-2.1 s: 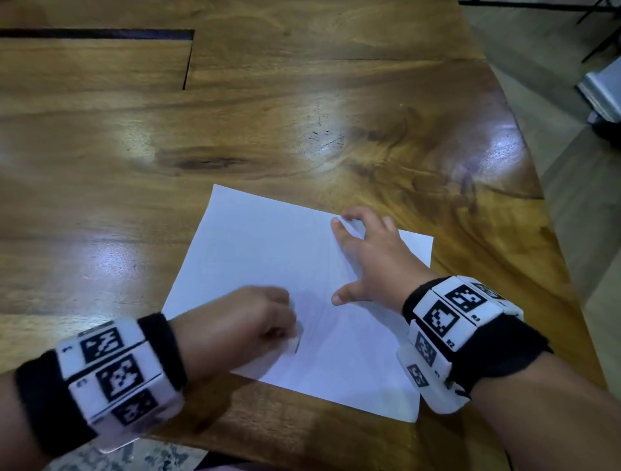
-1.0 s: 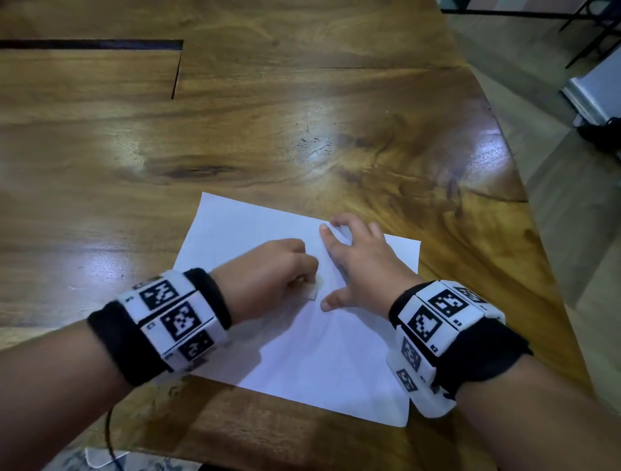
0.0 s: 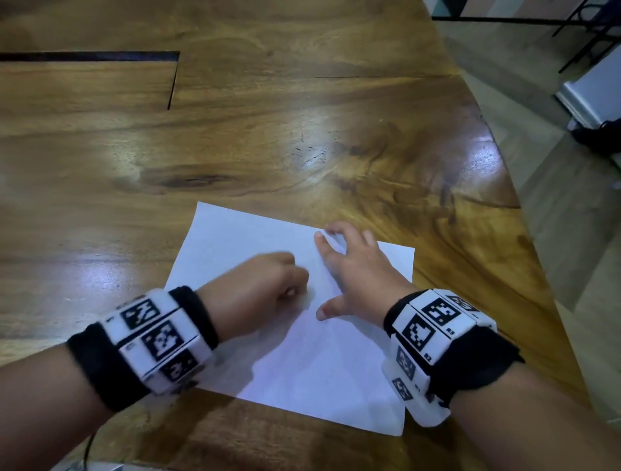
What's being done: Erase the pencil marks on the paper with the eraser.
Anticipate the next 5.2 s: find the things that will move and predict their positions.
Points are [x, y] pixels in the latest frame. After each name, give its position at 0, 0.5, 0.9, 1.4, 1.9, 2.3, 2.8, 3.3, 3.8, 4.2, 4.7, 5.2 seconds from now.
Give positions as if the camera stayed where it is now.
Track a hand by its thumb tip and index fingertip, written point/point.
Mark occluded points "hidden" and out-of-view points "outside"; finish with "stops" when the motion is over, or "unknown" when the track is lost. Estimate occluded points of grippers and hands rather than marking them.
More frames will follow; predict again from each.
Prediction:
small white eraser: [301, 294] [284, 356] [312, 244] [313, 274] [310, 281] [318, 279] [313, 307] [317, 302] [291, 315] [259, 319] [254, 280] [276, 260]
white sheet of paper: [283, 309] [283, 309] [283, 309] [283, 309] [283, 309] [283, 309] [283, 309] [283, 309] [283, 309] [265, 305] [237, 301] [238, 302]
left hand: [299, 299]/[293, 307] [276, 357]/[278, 364] [315, 242]/[310, 240] [307, 269]/[301, 275] [302, 275]/[297, 283] [313, 271]/[307, 280] [305, 302]/[297, 314] [310, 298]/[302, 309] [293, 311]/[293, 312] [257, 313]/[256, 322] [246, 275]/[255, 271] [277, 257]/[271, 256]
right hand: [310, 315]/[310, 229] [325, 322]/[319, 233] [320, 325]/[319, 233] [320, 323]/[320, 232] [321, 324]/[320, 233] [320, 324]/[320, 234] [321, 324]/[320, 234] [321, 324]/[320, 233] [319, 323]/[321, 233] [300, 319]/[304, 235] [301, 317]/[306, 229] [287, 308]/[299, 224]

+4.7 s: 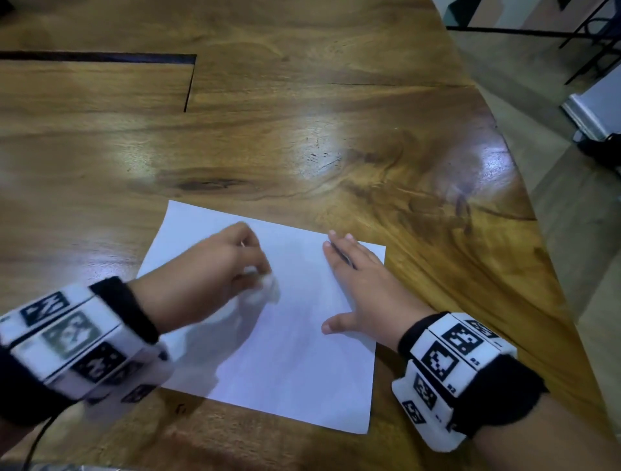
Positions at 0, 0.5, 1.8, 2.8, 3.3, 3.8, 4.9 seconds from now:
small white eraser: [270, 286] [291, 266] [301, 252] [292, 303] [297, 303] [299, 308] [309, 287]
left hand: [261, 281]/[272, 277] [292, 263]/[286, 262] [302, 251]/[299, 247] [282, 308]/[276, 311] [292, 305]/[287, 308] [296, 308]/[287, 315] [302, 274]/[306, 279]
right hand: [315, 324]/[322, 235] [301, 315]/[315, 230] [302, 316]/[315, 231] [302, 317]/[316, 233] [302, 318]/[315, 232] [302, 317]/[315, 233] [321, 330]/[331, 235]

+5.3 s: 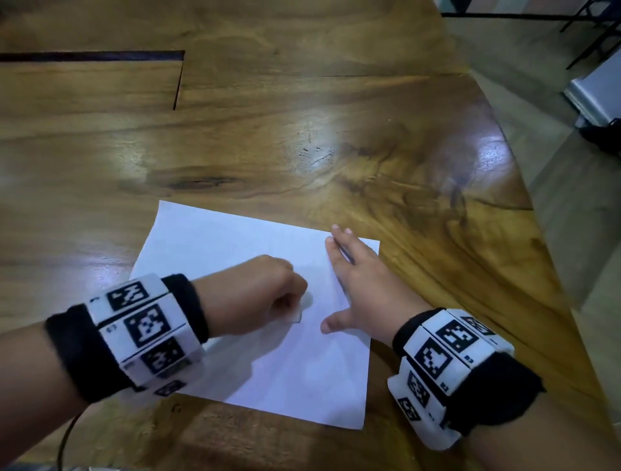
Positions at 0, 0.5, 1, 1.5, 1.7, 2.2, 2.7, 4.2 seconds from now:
small white eraser: [295, 315] [290, 334] [291, 348] [286, 352] [303, 291] [299, 309] [306, 298] [280, 360]
left hand: [290, 307]/[285, 311] [279, 327]/[277, 332] [283, 345]/[283, 353] [274, 350]/[271, 361] [305, 288]/[297, 291] [299, 303]/[289, 313] [309, 294]/[295, 298] [272, 345]/[280, 348]
right hand: [315, 326]/[324, 231] [317, 327]/[325, 231] [316, 326]/[324, 231] [315, 327]/[325, 232] [315, 327]/[325, 231] [315, 327]/[325, 232] [315, 327]/[325, 232] [327, 343]/[348, 237]

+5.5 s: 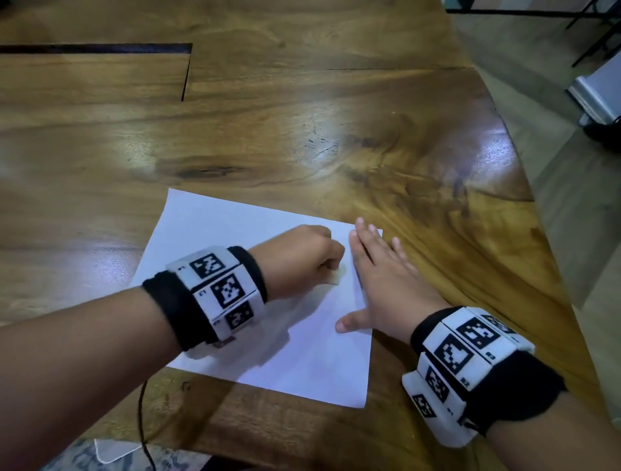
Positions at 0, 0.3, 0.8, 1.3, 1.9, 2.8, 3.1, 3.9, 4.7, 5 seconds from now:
small white eraser: [333, 277] [306, 357] [301, 359] [300, 364] [305, 315] [296, 355] [324, 331] [302, 354] [331, 295] [348, 252]
left hand: [330, 268]/[325, 271] [303, 351]/[306, 359] [297, 358]/[302, 364] [296, 359]/[301, 368] [305, 318]/[301, 319] [290, 349]/[291, 359] [315, 329]/[309, 338] [295, 349]/[298, 357] [325, 287]/[327, 287] [346, 248]/[341, 248]
right hand: [327, 325]/[351, 224] [328, 325]/[351, 224] [327, 324]/[351, 224] [328, 325]/[352, 225] [328, 325]/[352, 225] [328, 324]/[352, 225] [328, 325]/[352, 225] [344, 327]/[372, 226] [341, 334]/[371, 231] [340, 333]/[371, 231]

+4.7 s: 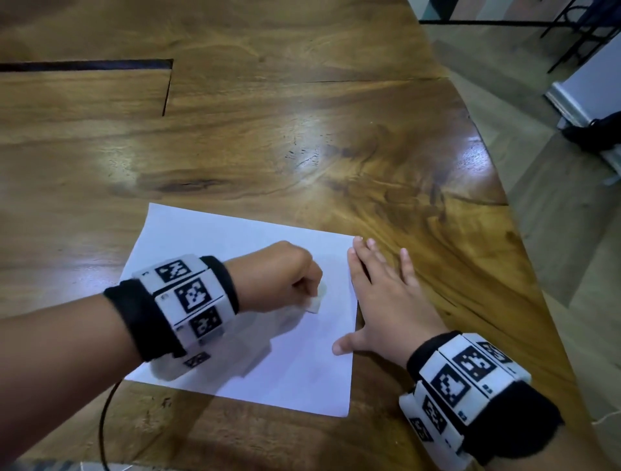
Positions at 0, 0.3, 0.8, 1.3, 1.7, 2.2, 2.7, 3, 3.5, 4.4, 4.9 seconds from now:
small white eraser: [312, 304] [328, 261] [333, 276] [307, 342] [321, 341] [317, 368] [321, 375] [342, 315] [317, 386] [337, 272] [337, 317]
left hand: [307, 297]/[308, 297] [326, 257]/[322, 257] [329, 270]/[325, 273] [303, 338]/[301, 336] [317, 335]/[310, 342] [308, 365]/[307, 371] [318, 370]/[313, 380] [337, 306]/[337, 313] [314, 381]/[316, 387] [338, 263]/[336, 263] [333, 300]/[326, 306]
right hand: [324, 343]/[350, 240] [323, 343]/[351, 239] [323, 343]/[351, 240] [326, 372]/[344, 256] [327, 378]/[346, 255] [326, 380]/[346, 256] [326, 379]/[345, 256] [327, 378]/[346, 255] [334, 376]/[354, 254] [335, 363]/[355, 235] [335, 363]/[355, 237]

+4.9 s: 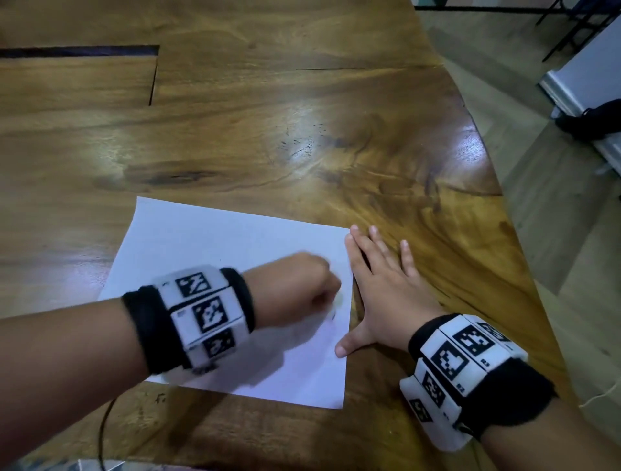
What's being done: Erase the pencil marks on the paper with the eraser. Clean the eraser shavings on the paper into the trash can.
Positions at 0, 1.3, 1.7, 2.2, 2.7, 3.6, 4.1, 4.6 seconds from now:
small white eraser: [331, 310] [316, 354] [322, 364] [329, 348] [308, 322] [305, 325] [271, 314] [255, 150]
left hand: [327, 293]/[320, 299] [308, 352]/[305, 358] [320, 352]/[312, 361] [320, 348]/[316, 351] [299, 317]/[296, 323] [296, 321]/[296, 326] [266, 304]/[272, 302] [250, 144]/[248, 147]
right hand: [329, 355]/[349, 230] [327, 396]/[343, 260] [327, 395]/[343, 261] [327, 395]/[343, 261] [328, 393]/[342, 260] [328, 394]/[345, 260] [325, 394]/[345, 259] [327, 389]/[347, 257]

